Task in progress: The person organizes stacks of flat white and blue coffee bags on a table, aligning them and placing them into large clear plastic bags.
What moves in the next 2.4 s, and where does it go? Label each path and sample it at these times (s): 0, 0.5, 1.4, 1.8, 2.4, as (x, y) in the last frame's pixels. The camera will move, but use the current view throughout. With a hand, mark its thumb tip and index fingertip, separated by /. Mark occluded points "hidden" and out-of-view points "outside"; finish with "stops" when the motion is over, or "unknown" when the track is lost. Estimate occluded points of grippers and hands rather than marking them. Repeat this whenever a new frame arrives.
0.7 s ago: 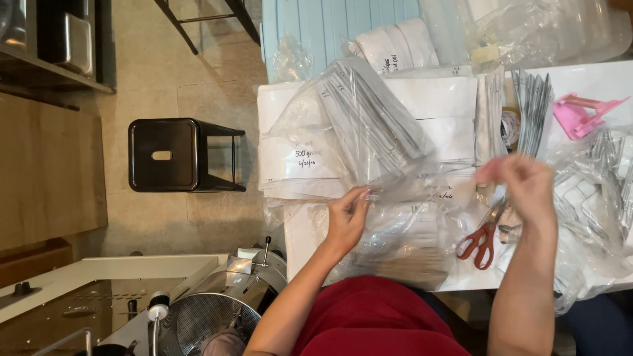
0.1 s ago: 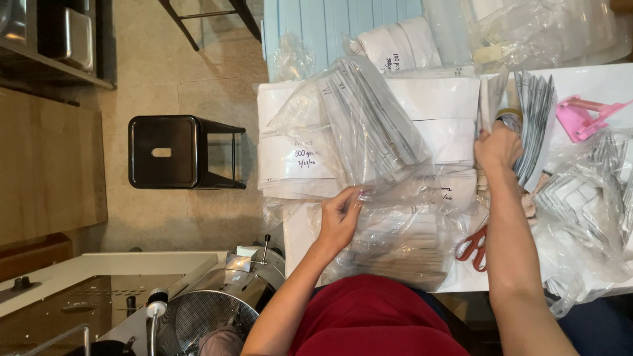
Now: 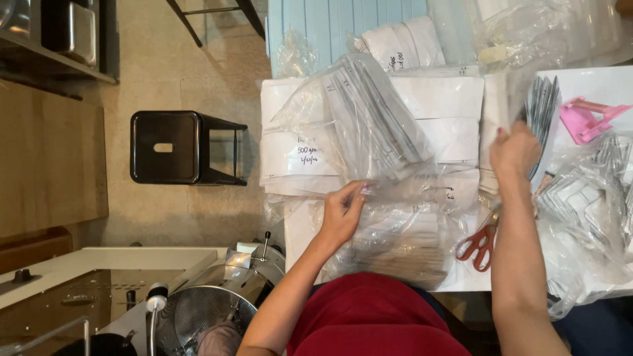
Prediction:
stack of flat white coffee bags: (500, 127) (428, 218) (386, 205) (353, 135) (324, 122)
clear plastic bag holding gray-edged coffee bags: (366, 119) (358, 119) (355, 124) (350, 129) (345, 121)
left hand: (364, 191)/(373, 181) (366, 171)/(378, 168) (386, 200)/(387, 184) (395, 210)/(397, 195) (342, 197)/(353, 210)
right hand: (505, 129)/(513, 130) (444, 227)/(438, 216) (392, 200)/(387, 190) (357, 131)/(359, 125) (358, 176)/(364, 152)

